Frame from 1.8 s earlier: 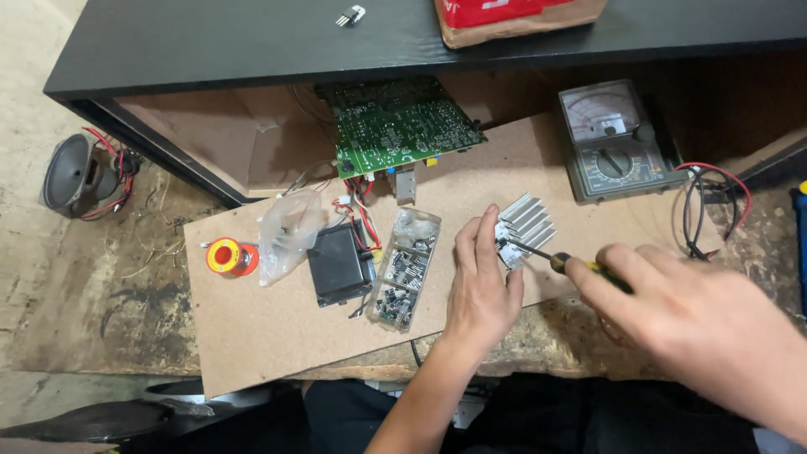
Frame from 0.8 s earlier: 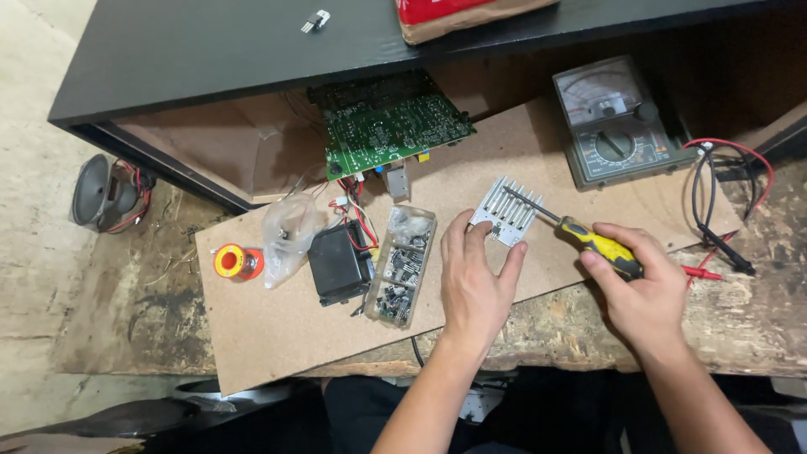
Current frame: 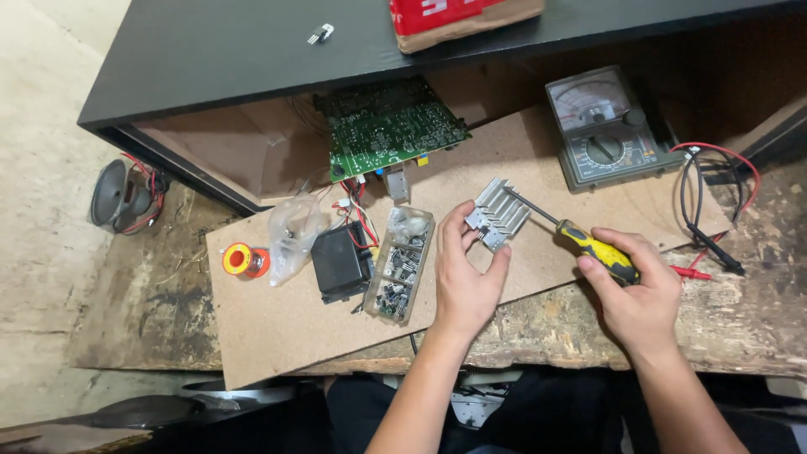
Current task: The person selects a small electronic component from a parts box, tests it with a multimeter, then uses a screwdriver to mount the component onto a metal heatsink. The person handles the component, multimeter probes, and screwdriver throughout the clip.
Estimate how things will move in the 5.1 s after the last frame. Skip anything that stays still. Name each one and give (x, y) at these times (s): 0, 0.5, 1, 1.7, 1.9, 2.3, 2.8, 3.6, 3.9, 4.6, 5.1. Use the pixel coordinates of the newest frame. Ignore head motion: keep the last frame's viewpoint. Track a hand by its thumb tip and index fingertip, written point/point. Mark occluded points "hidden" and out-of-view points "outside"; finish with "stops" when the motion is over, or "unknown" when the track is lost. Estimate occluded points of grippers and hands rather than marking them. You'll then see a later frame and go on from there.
finned aluminium heatsink: (498, 214) (506, 220) (506, 219) (524, 225) (524, 221) (541, 221) (543, 218) (526, 211) (511, 202) (513, 201) (518, 200)
yellow and black screwdriver: (572, 233) (566, 234) (565, 234) (587, 185) (589, 198) (585, 196) (587, 196) (586, 201) (570, 262) (556, 264) (563, 262)
left hand: (507, 248)/(470, 206) (499, 240)/(480, 212) (499, 240)/(482, 212) (495, 211)/(489, 192) (493, 207)/(481, 187) (507, 221)/(488, 194) (515, 229)/(498, 207) (499, 221)/(500, 210) (491, 213)/(482, 203) (491, 215)/(480, 203) (496, 218)/(490, 203)
right hand: (583, 257)/(597, 234) (576, 256)/(589, 234) (575, 258)/(588, 233) (593, 218)/(601, 172) (573, 220)/(584, 203) (559, 226)/(587, 209) (560, 223)/(588, 207) (566, 218)/(604, 204) (587, 293)/(590, 261) (570, 291)/(573, 260) (578, 302)/(575, 253)

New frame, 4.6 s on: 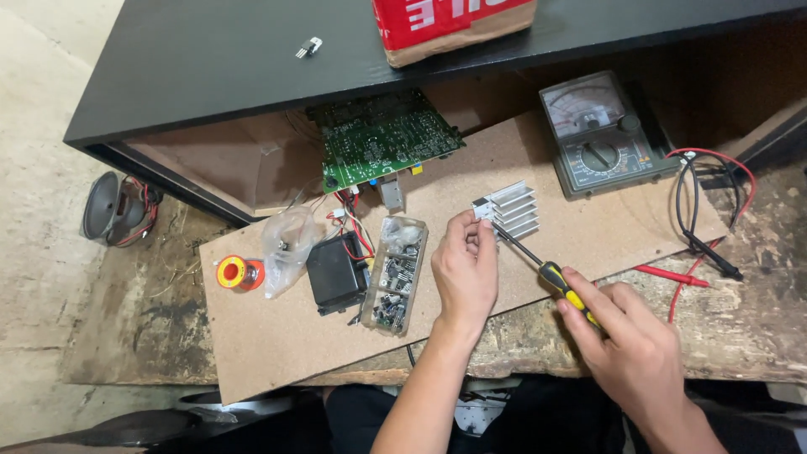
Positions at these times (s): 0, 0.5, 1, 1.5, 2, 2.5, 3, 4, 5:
yellow and black screwdriver: (552, 275) (560, 273) (559, 278) (563, 284) (559, 276) (554, 272) (552, 277) (543, 279) (554, 241)
right hand: (567, 303)/(569, 271) (575, 314)/(571, 264) (577, 316)/(572, 270) (587, 285)/(556, 293) (573, 297)/(566, 265) (566, 312)/(553, 276) (565, 298)/(558, 271) (545, 303)/(539, 262) (531, 189)/(521, 165)

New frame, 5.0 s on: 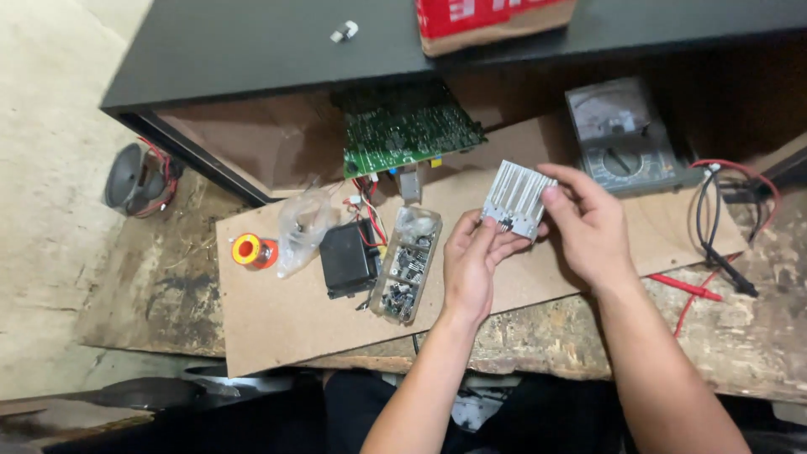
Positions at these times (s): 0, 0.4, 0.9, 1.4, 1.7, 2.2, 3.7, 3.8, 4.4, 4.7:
finned aluminium heatsink: (518, 198) (524, 213) (484, 196) stops
yellow and black screwdriver: (569, 243) (575, 228) stops
left hand: (491, 217)/(500, 209) (507, 222)/(519, 210) (476, 217)/(481, 202) (479, 220)/(487, 209) (477, 222)/(488, 213) (478, 220)/(487, 209) (481, 221)/(489, 205) (482, 219)/(489, 207) (470, 214)/(480, 199) (467, 210)/(481, 196)
right hand: (550, 191)/(542, 166) (549, 193)/(538, 161) (492, 225)/(505, 219) (496, 220)/(506, 223) (497, 222)/(504, 222) (497, 224)/(506, 226) (500, 227)/(510, 232) (500, 226)/(510, 232) (536, 211)/(538, 207) (593, 194)/(591, 194)

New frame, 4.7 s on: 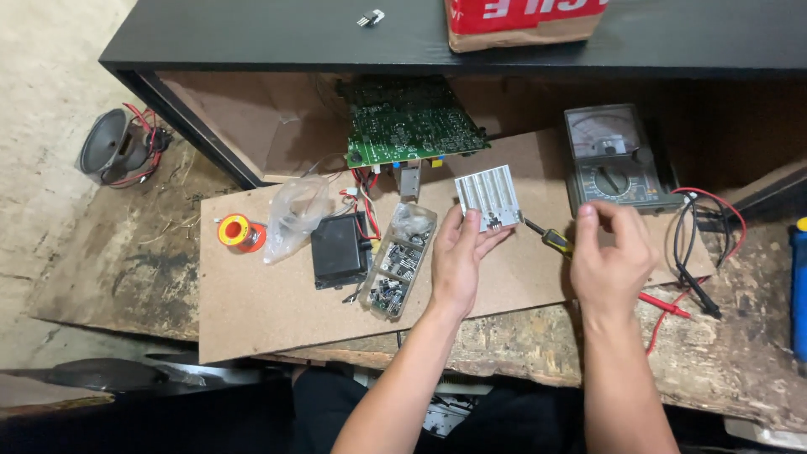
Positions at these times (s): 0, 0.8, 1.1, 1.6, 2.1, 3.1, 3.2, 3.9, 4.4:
finned aluminium heatsink: (488, 198) (487, 199) (486, 199) (490, 200) (486, 190) (488, 187) (488, 187) (484, 182) (492, 188)
yellow and black screwdriver: (556, 242) (556, 242) (556, 242) (556, 242) (570, 248) (544, 245) (539, 242) (504, 213) (524, 232)
left hand: (468, 211)/(481, 199) (482, 220)/(490, 210) (480, 221)/(490, 213) (480, 220)/(487, 200) (475, 204)/(485, 190) (474, 195)/(462, 183) (476, 196)/(464, 185) (472, 193)/(482, 198) (480, 201)/(484, 198)
right hand: (589, 206)/(587, 206) (496, 226)/(503, 228) (492, 225)/(501, 229) (501, 226)/(510, 220) (561, 258)/(588, 232) (552, 262)/(556, 237) (550, 261)/(549, 238) (524, 246)/(517, 218) (543, 252)/(534, 226)

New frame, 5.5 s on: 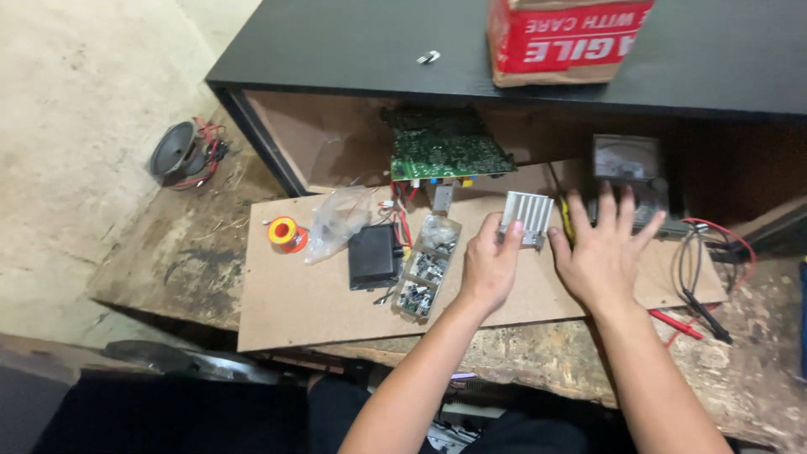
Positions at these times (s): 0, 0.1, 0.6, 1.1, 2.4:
finned aluminium heatsink: (526, 218) (525, 219) (561, 241) (564, 240) (563, 231)
clear plastic parts box: (426, 267) (426, 267) (426, 267) (445, 265) (326, 24)
left hand: (516, 225)/(515, 225) (516, 223)/(518, 224) (549, 260)/(513, 223) (449, 287)/(437, 245) (476, 160)/(459, 157)
right hand: (552, 228)/(572, 193) (575, 226)/(584, 203) (582, 227)/(580, 212) (577, 226)/(581, 210) (558, 229)/(588, 198)

